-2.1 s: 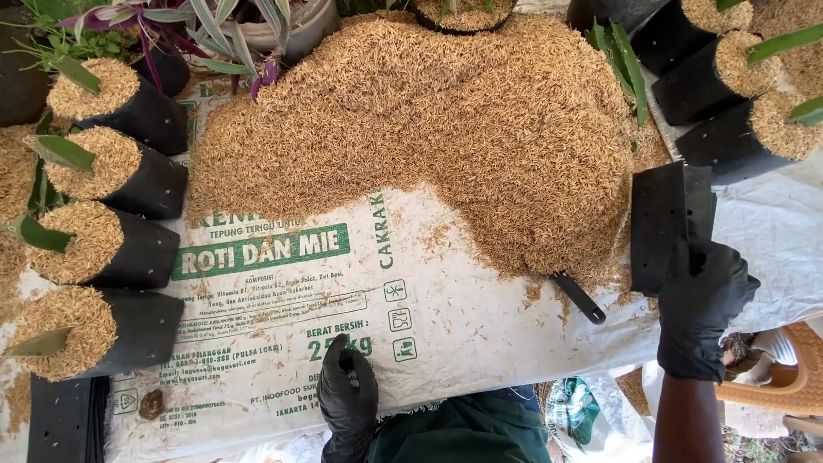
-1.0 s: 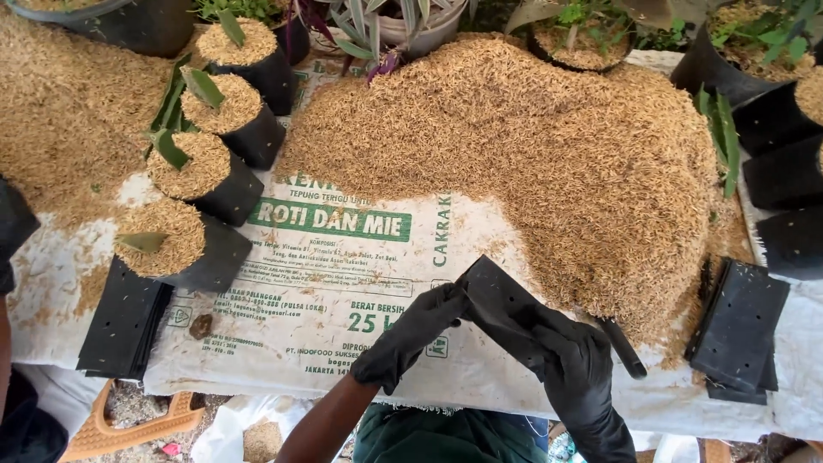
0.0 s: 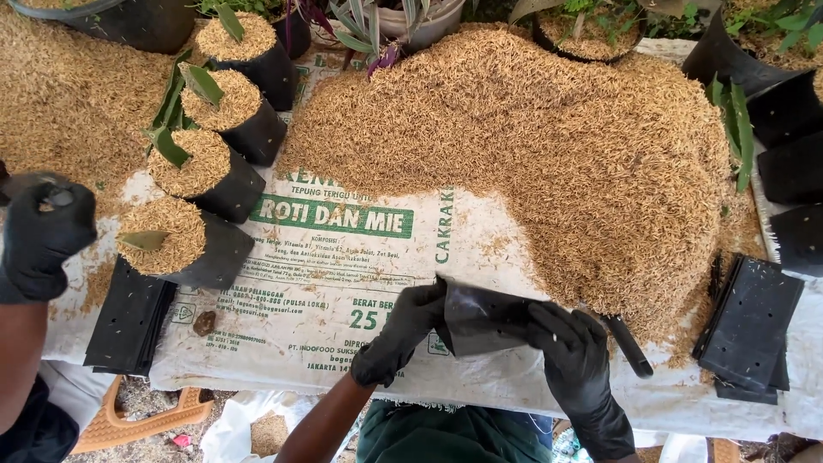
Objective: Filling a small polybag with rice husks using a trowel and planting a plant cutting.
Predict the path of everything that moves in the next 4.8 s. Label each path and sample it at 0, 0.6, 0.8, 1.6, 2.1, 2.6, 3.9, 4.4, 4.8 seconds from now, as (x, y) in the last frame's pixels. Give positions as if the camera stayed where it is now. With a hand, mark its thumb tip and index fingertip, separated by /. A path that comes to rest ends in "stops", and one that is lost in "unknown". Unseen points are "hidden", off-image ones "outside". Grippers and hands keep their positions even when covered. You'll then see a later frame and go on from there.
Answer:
small black polybag: (486, 319) (474, 270) (471, 267) (475, 270) (474, 272) (499, 258) (517, 223) stops
black hand trowel: (624, 341) (624, 341) (624, 341) (624, 341) (624, 341) (624, 341) (613, 322) (624, 326) (634, 327)
left hand: (457, 297)/(455, 312) (456, 293)/(451, 276) (462, 291)/(448, 292) (423, 287)/(413, 272) (465, 326)/(460, 284) (456, 303)/(457, 276) (485, 255)/(486, 235) (483, 234)/(474, 196) (485, 233)/(478, 191)
right hand: (551, 332)/(528, 331) (495, 297)/(504, 298) (490, 299)/(497, 303) (535, 309)/(537, 289) (525, 284)/(521, 265) (491, 298)/(479, 287) (608, 334)/(627, 337) (622, 337)/(638, 331) (640, 342)/(653, 332)

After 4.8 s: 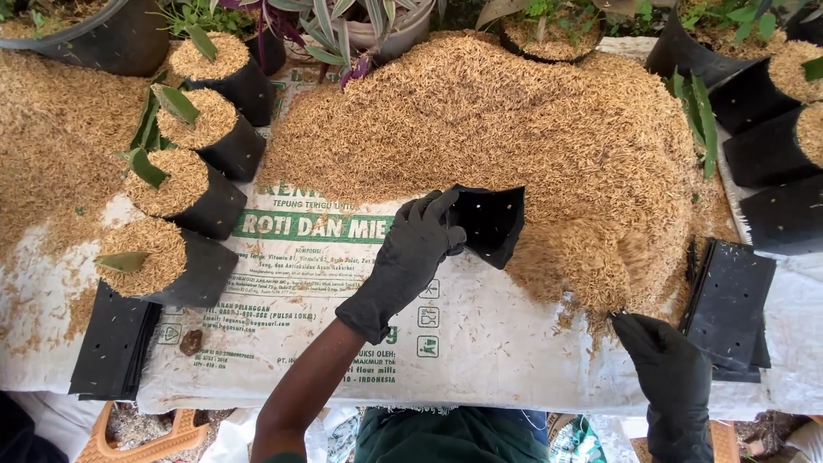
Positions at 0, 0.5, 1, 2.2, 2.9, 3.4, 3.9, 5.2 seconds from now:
small black polybag: (489, 223) (487, 220) (492, 190) (486, 205) (485, 208) (483, 211) (480, 210) (484, 199)
black hand trowel: (613, 315) (610, 276) (536, 237) (628, 218) (544, 295) (552, 277) (587, 284) (567, 166)
left hand: (463, 233)/(454, 192) (466, 234)/(453, 189) (467, 233)/(461, 193) (440, 232)/(453, 217) (430, 229)/(446, 221) (458, 235)/(453, 196) (456, 230)/(448, 185) (458, 224)/(462, 206)
right hand: (619, 329)/(631, 318) (618, 297)/(628, 277) (540, 251)/(553, 246) (638, 274)/(658, 276) (561, 319)/(557, 332) (555, 289)/(571, 283) (583, 295)/(604, 280) (576, 201)/(562, 202)

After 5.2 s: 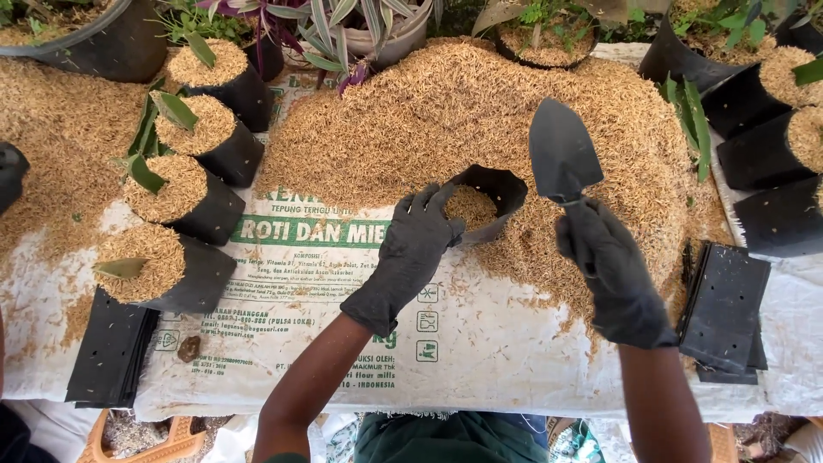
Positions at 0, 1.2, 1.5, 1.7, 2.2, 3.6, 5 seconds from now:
small black polybag: (484, 203) (459, 208) (451, 209) (452, 211) (447, 215) (449, 232) (451, 232)
black hand trowel: (566, 170) (510, 186) (487, 195) (489, 191) (479, 201) (470, 199) (487, 193)
left hand: (457, 228)/(461, 210) (447, 231)/(437, 230) (451, 233)/(443, 226) (451, 232)/(443, 220) (456, 242)/(444, 216) (431, 215)/(411, 222) (433, 227)/(416, 237)
right hand: (574, 205)/(560, 205) (474, 197)/(488, 196) (459, 211)/(468, 211) (454, 208)/(462, 214) (453, 219)/(462, 220) (452, 224)/(461, 224) (463, 208)/(471, 212)

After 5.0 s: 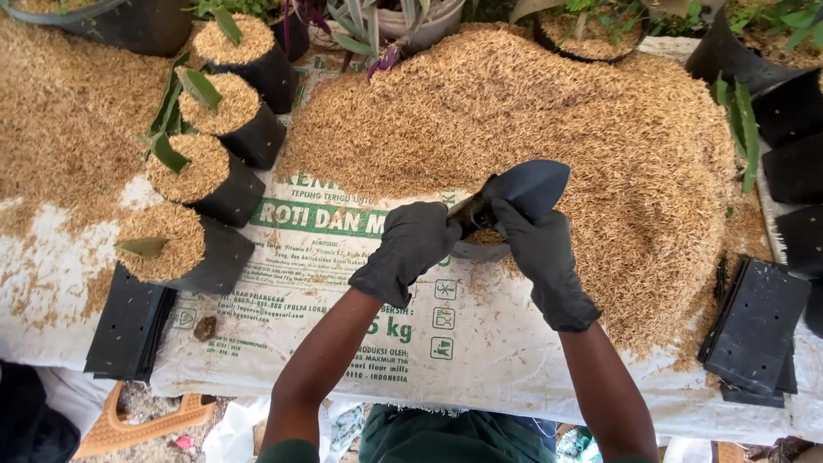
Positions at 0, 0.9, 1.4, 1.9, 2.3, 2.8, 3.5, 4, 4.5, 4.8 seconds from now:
small black polybag: (478, 231) (486, 210) (491, 208) (489, 223) (494, 222) (488, 228) (476, 235) (472, 236) (487, 229) (490, 225)
black hand trowel: (519, 193) (538, 191) (548, 196) (537, 200) (556, 197) (547, 201) (509, 204) (513, 207) (530, 206) (545, 201)
left hand: (460, 225)/(440, 233) (457, 213)/(478, 225) (501, 266)/(503, 239) (464, 254)/(451, 240) (460, 263)/(451, 230) (469, 237)/(457, 219) (467, 242)/(451, 229) (464, 249)/(447, 234) (442, 221)/(461, 211) (509, 270)/(513, 254)
right hand: (492, 207)/(501, 212) (515, 204)/(522, 205) (526, 216)/(530, 224) (521, 220)/(530, 235) (536, 207)/(540, 216) (517, 206)/(520, 203) (487, 222)/(491, 224) (483, 224)/(488, 229) (512, 221)/(517, 226) (525, 213)/(530, 228)

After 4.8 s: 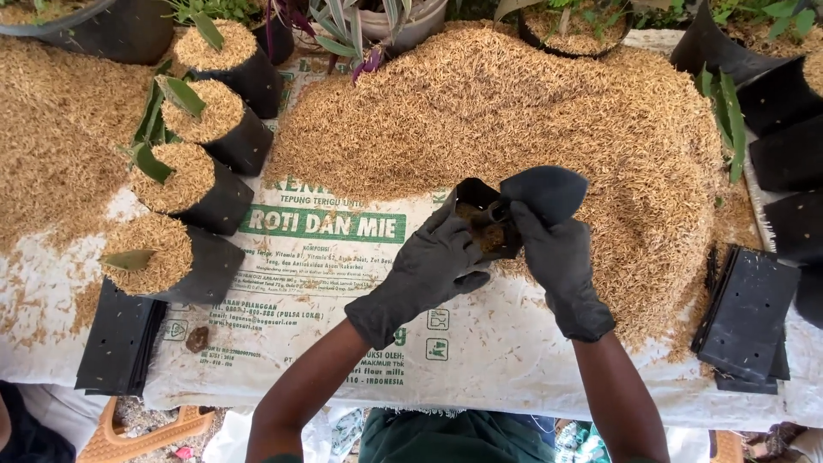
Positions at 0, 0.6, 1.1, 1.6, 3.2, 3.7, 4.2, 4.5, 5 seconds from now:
black hand trowel: (536, 197) (530, 197) (529, 195) (544, 201) (645, 333) (650, 316) (646, 289) (619, 260) (546, 229)
left hand: (500, 269)/(505, 252) (516, 270)/(498, 251) (463, 264)/(446, 246) (467, 253)/(459, 231) (475, 223)/(489, 215) (492, 276)/(497, 242) (431, 236)/(454, 227) (445, 238)/(453, 224) (441, 233)/(449, 214)
right hand: (517, 210)/(522, 224) (522, 219)/(533, 237) (517, 212)/(524, 229) (524, 209)/(527, 214) (673, 365)/(679, 348) (652, 325)/(667, 313) (645, 303)/(659, 283) (624, 277)/(630, 254) (560, 250)/(570, 227)

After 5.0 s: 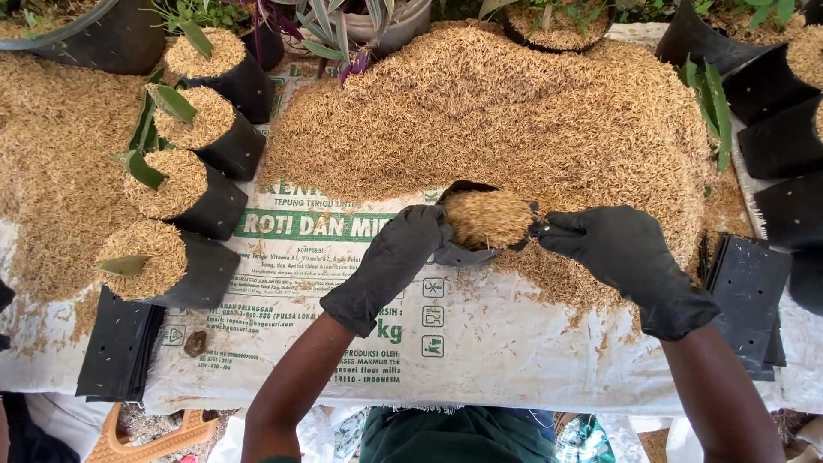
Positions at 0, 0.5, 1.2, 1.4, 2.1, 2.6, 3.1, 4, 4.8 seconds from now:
black hand trowel: (531, 224) (598, 208) (594, 190) (570, 196) (544, 205) (533, 214) (535, 210) (525, 195) (530, 207)
left hand: (429, 232)/(437, 213) (477, 211)/(470, 188) (491, 202)/(482, 184) (477, 189)/(469, 180) (475, 189)/(465, 182) (513, 216)/(513, 209) (513, 218)/(512, 210) (449, 251)/(443, 233) (481, 247)/(475, 251)
right hand: (544, 243)/(555, 221) (627, 242)/(636, 218) (521, 202)/(537, 177) (511, 200)/(527, 180) (516, 225)/(531, 225) (515, 230)/(525, 237) (514, 233)/(530, 248) (496, 220)/(506, 224) (508, 228)/(517, 237)

